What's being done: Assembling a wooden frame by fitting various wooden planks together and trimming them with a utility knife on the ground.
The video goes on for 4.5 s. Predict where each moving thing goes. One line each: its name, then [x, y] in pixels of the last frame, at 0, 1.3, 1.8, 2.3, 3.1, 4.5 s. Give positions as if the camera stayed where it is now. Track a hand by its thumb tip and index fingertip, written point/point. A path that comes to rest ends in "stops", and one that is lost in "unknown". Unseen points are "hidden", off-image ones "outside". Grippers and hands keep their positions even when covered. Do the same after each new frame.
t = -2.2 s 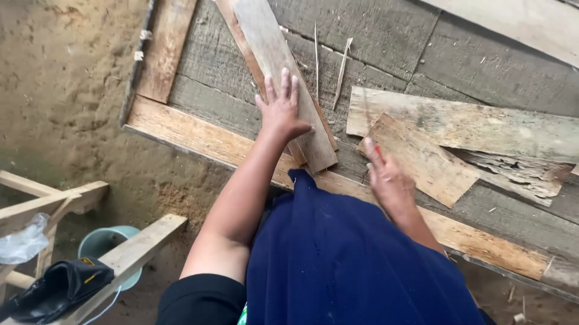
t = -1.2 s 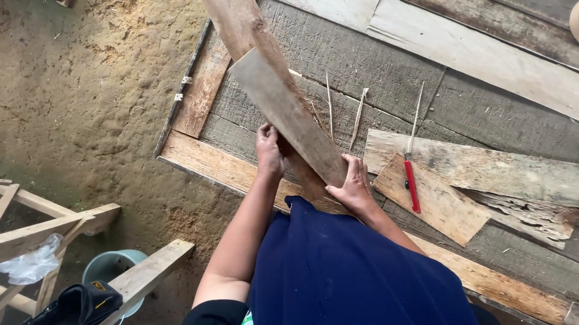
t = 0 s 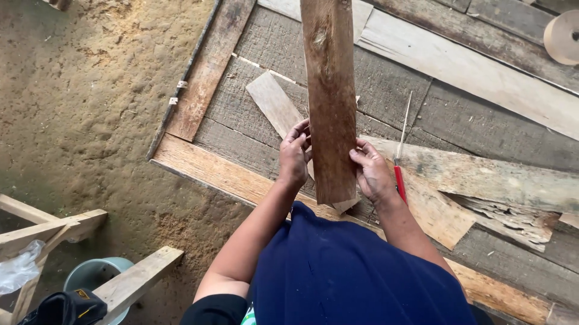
reddish-brown plank with a knot: [329, 72] [363, 66] [422, 90] [369, 82] [331, 67] [335, 61]
left hand: [304, 135]/[310, 119] [324, 117]/[325, 97] [269, 94]/[275, 86] [266, 85]/[245, 65] [295, 82]/[281, 62] [300, 84]/[286, 62]
right hand: [352, 152]/[352, 138] [378, 121]/[389, 100] [426, 118]/[429, 118] [395, 105]/[391, 107] [350, 93]/[344, 97] [391, 112]/[394, 96]

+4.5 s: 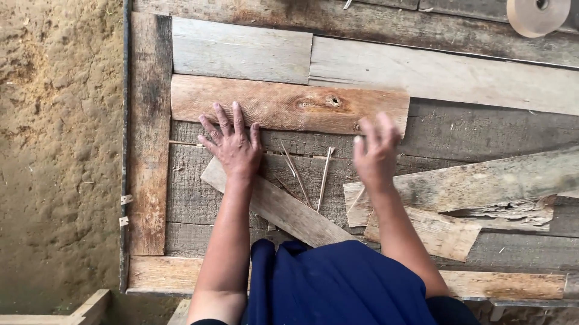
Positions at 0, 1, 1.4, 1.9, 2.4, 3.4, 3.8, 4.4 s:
short pale narrow plank: [280, 208] [280, 208] [280, 208] [280, 208] [286, 209] [278, 221] [277, 214] [232, 174]
reddish-brown plank with a knot: [289, 107] [291, 105] [272, 62] stops
bunch of thin wood slivers: [323, 179] [323, 179] [323, 179] [331, 179] [303, 151] [301, 144] [295, 144] [313, 202]
left hand: [257, 124]/[235, 104] [260, 124]/[236, 104] [259, 125]/[235, 106] [306, 167]/[294, 163] [269, 188]/[280, 174] [267, 199]/[270, 199] [265, 201]/[272, 191] [300, 204]/[290, 185]
right hand: [362, 135]/[362, 120] [383, 125]/[401, 109] [379, 160]/[391, 162] [358, 156]/[360, 154] [307, 166]/[310, 157] [303, 156]/[309, 148] [301, 155]/[303, 149] [317, 217]/[314, 206]

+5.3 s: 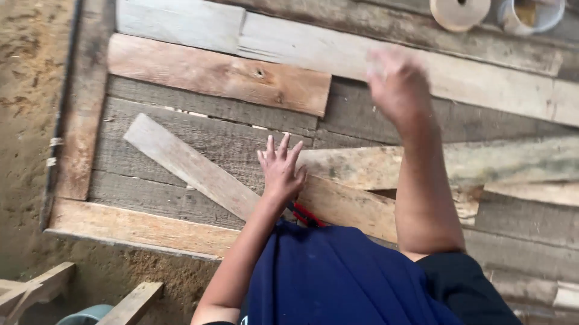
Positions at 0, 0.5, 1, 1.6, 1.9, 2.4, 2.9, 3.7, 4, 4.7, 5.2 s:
long plank with green-gray stains: [502, 161] [476, 136] [484, 134] [514, 136] [509, 141] [533, 140] [548, 145] [507, 187] [489, 186] [445, 152] [453, 134]
long light tan plank: [538, 193] [538, 193] [538, 193] [559, 161] [553, 167] [565, 167] [560, 188] [534, 234] stops
left hand: [305, 169]/[301, 143] [315, 158]/[314, 144] [316, 147]/[324, 133] [318, 145]/[336, 132] [325, 150]/[342, 137] [338, 152]/[346, 139] [341, 149]/[347, 137] [337, 151]/[345, 142] [336, 170]/[338, 136] [307, 153]/[294, 130] [285, 111]/[273, 87]
right hand: [372, 71]/[371, 57] [368, 156]/[373, 142] [433, 145]/[436, 139] [505, 167]/[508, 175] [501, 179]/[520, 180] [535, 166]/[527, 176] [520, 169]/[539, 170] [475, 196]/[486, 196] [493, 202]/[500, 203] [476, 178]/[482, 183] [480, 161]/[493, 167]

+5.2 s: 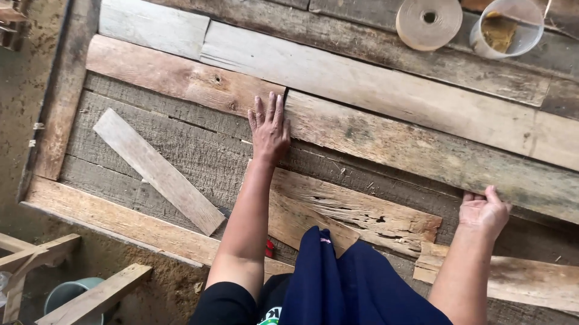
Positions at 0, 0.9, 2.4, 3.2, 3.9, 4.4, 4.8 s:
long plank with green-gray stains: [457, 158] [475, 137] [544, 129] [544, 129] [544, 129] [544, 129] [531, 126]
long light tan plank: [538, 284] [538, 284] outside outside outside stops
orange-brown plank: hidden hidden outside outside outside outside [539, 242]
left hand: [288, 120]/[278, 97] [277, 106]/[274, 86] [456, 232]/[496, 197] [513, 203]/[503, 175] [527, 176]/[519, 172] [530, 168]/[512, 168] [502, 141]/[506, 148]
right hand: [491, 188]/[508, 195] [468, 156]/[474, 168] [567, 228]/[573, 235] outside outside outside outside

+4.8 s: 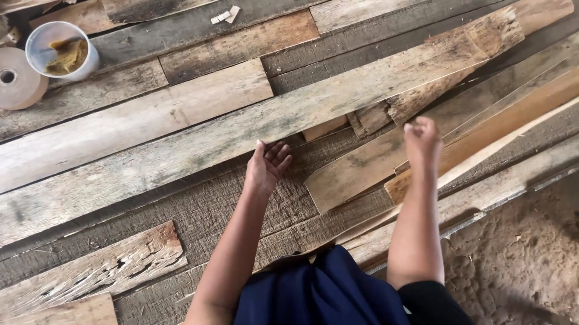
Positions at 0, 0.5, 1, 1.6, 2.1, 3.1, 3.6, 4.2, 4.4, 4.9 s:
long plank with green-gray stains: [253, 125] [252, 127] [248, 128] [249, 130] [241, 133] [207, 174] [196, 172] [207, 166] [206, 166] [205, 181]
rough mottled brown plank: [448, 83] [446, 77] [443, 73] [429, 81] [424, 156] [347, 212] stops
left hand: [257, 142]/[272, 141] [257, 139]/[273, 139] [254, 136]/[269, 137] [254, 138]/[270, 137] [263, 148]/[276, 153] [65, 278]/[34, 277] [50, 266]/[21, 269] [66, 257]/[10, 263] [57, 254]/[16, 253] [76, 240]/[54, 228]
right hand: [405, 129]/[414, 123] [400, 100]/[421, 97] [396, 84]/[416, 95] [395, 87]/[420, 93] [383, 183]/[399, 190] [232, 187]/[224, 178] [243, 169]/[238, 167] [229, 183]/[230, 169] [226, 183]/[227, 165] [224, 194]/[224, 178]

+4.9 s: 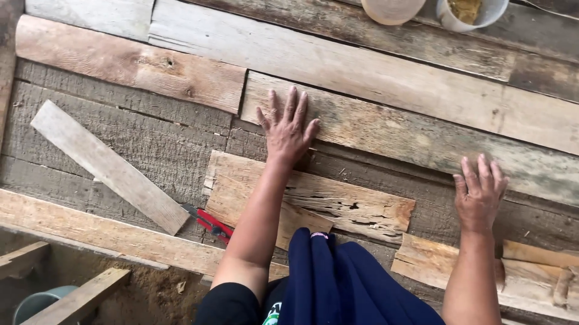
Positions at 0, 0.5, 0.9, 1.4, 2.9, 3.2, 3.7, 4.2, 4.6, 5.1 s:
long plank with green-gray stains: [439, 147] [432, 142] [434, 141] [434, 144] [430, 144] [457, 141] [464, 135] [457, 135] [455, 140] [444, 139]
left hand: [319, 120]/[302, 92] [305, 116]/[298, 94] [308, 117]/[294, 92] [310, 117]/[296, 92] [299, 112]/[264, 85] [298, 106]/[265, 76] [293, 100]/[261, 71] [290, 100]/[258, 73] [292, 105]/[263, 77] [298, 110]/[271, 83]
right hand: [454, 175]/[463, 159] [456, 177]/[460, 166] [459, 181]/[467, 171] [472, 179]/[470, 181] [473, 178]/[471, 179] [472, 165]/[475, 169] [473, 163]/[474, 166] [468, 162]/[469, 165] [455, 158]/[466, 151] [447, 162]/[458, 150]

